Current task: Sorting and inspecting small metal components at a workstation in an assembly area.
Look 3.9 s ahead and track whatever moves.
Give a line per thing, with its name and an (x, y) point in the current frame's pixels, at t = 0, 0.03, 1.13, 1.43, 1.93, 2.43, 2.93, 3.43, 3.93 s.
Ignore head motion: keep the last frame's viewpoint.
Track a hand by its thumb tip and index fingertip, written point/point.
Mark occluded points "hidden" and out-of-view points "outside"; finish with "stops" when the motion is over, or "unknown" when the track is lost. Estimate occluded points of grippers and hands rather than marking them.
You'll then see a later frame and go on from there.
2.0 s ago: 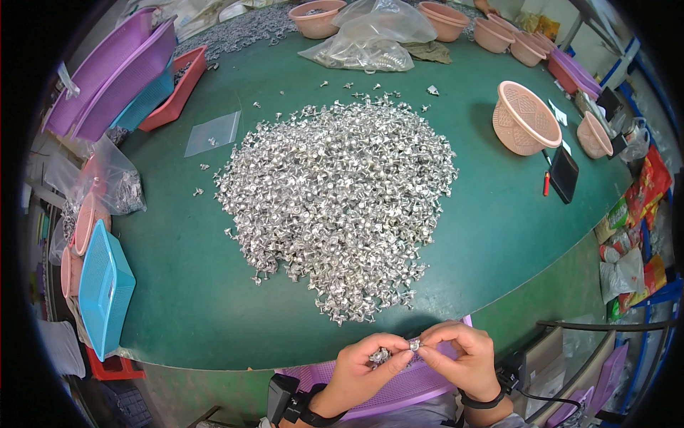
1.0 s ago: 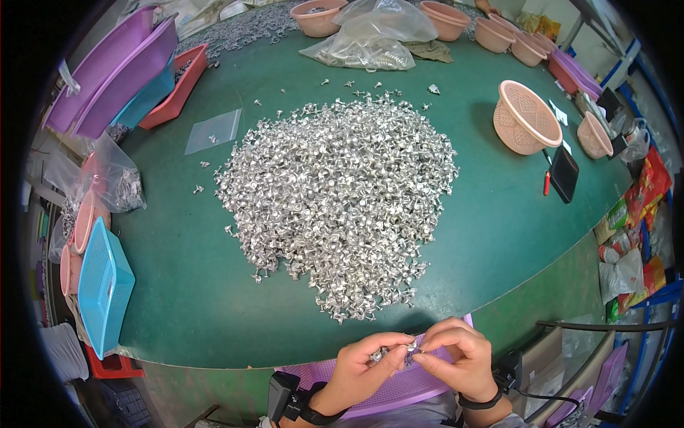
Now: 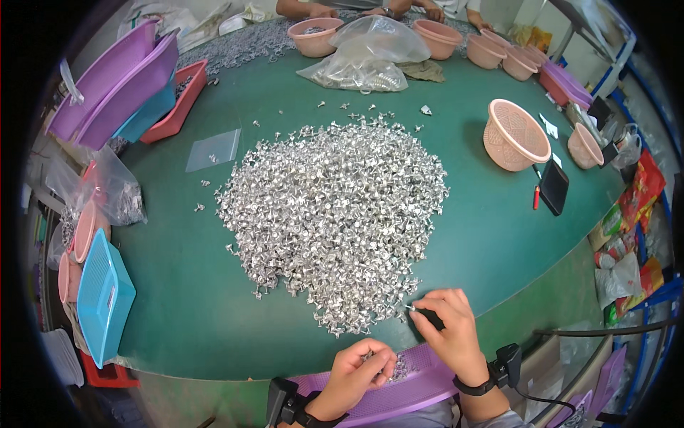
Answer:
handful of small silver metal parts: (367, 357) (369, 355) (368, 381) (368, 376) (369, 381) (368, 380) (364, 376) (367, 367) (365, 367)
small silver metal part: (409, 307) (416, 306) (404, 335) (398, 359) (401, 368) (400, 369) (394, 367) hidden hidden
left hand: (385, 351)/(390, 357) (386, 351)/(391, 356) (395, 373)/(394, 359) (398, 369)/(398, 347) (399, 376)/(398, 359) (400, 376)/(394, 364) (390, 374)/(393, 359) (382, 372)/(390, 365) (382, 369)/(390, 362)
right hand: (421, 314)/(424, 302) (425, 314)/(428, 302) (409, 344)/(409, 337) (411, 368)/(406, 358) (415, 375)/(412, 361) (413, 370)/(408, 362) (409, 372)/(404, 365) (400, 324)/(403, 318) (401, 320)/(403, 314)

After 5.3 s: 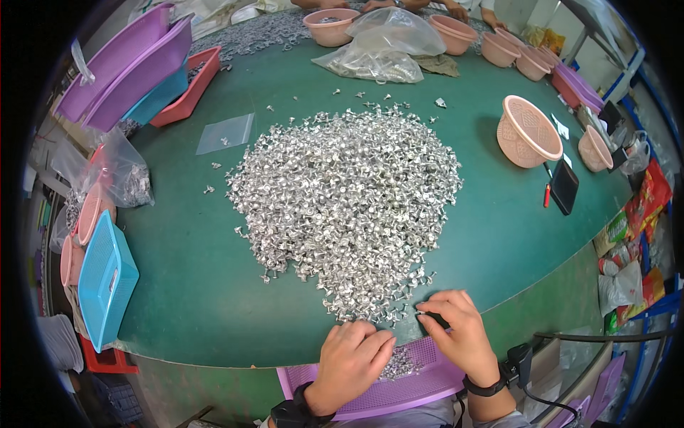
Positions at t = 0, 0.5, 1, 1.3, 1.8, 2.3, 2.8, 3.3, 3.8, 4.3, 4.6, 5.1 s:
small silver metal part: (419, 312) (411, 349) (408, 352) (407, 354) (408, 353) (407, 355) (402, 356) hidden hidden hidden hidden hidden
small silver metal part: hidden hidden hidden hidden hidden hidden hidden (411, 329) (412, 341) (406, 353) (408, 353) (402, 355)
left hand: (389, 344)/(387, 337) (406, 359)/(403, 345) (401, 356)/(399, 349) (398, 355)/(396, 350) (397, 358)/(397, 351) (396, 357)/(395, 350) (391, 355)/(397, 346) (393, 349)/(406, 352) (395, 350)/(397, 341) (399, 361)/(401, 354) (396, 360)/(397, 353) (388, 351)/(395, 345)
right hand: (427, 319)/(426, 306) (414, 352)/(414, 338) (419, 354)/(410, 345) (423, 350)/(413, 348) (422, 343)/(410, 353) (422, 349)/(414, 354) (415, 360)/(412, 350) (414, 343)/(415, 331) (411, 347)/(414, 329) (413, 360)/(409, 344) (420, 353)/(411, 342) (417, 359)/(415, 342)

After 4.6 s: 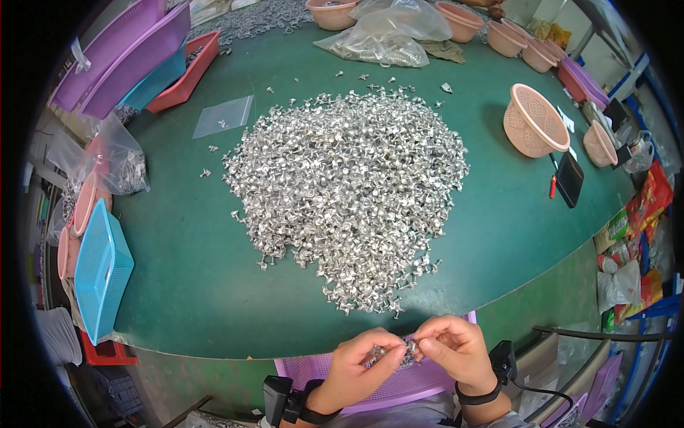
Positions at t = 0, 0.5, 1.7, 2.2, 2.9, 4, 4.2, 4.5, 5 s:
small silver metal part: hidden hidden (421, 271) (421, 271) (421, 271) (424, 277) (424, 312) (412, 341) (406, 344)
left hand: (399, 352)/(401, 345) (391, 343)/(399, 337) (403, 350)/(409, 339) (407, 355)/(407, 347) (410, 357)/(406, 348) (391, 353)/(397, 341) (396, 343)/(398, 327) (402, 351)/(404, 330) (397, 345)/(402, 332)
right hand: (425, 346)/(415, 334) (421, 352)/(419, 334) (421, 341)/(423, 332) (421, 354)/(426, 330) (427, 349)/(436, 328) (427, 291)/(436, 283) (429, 327)/(431, 315) (421, 352)/(421, 336) (422, 351)/(415, 342)

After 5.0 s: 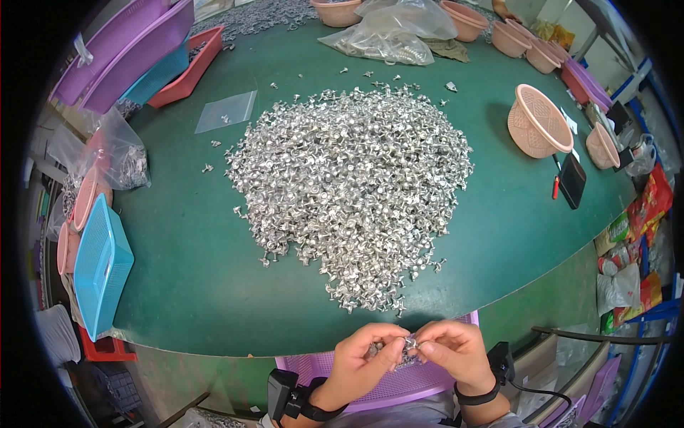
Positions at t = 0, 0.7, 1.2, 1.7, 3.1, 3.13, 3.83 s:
small silver metal part: (438, 264) (438, 264) (439, 262) (412, 341) hidden hidden hidden
left hand: (399, 343)/(405, 331) (397, 346)/(399, 339) (382, 337)/(392, 338) (399, 340)/(403, 334) (397, 339)/(409, 349) (399, 341)/(409, 350) (406, 345)/(402, 332)
right hand: (424, 350)/(418, 341) (423, 342)/(409, 347) (446, 271)/(452, 258) (415, 352)/(420, 339) (417, 339)/(428, 327) (420, 323)/(428, 312) (425, 315)/(430, 303)

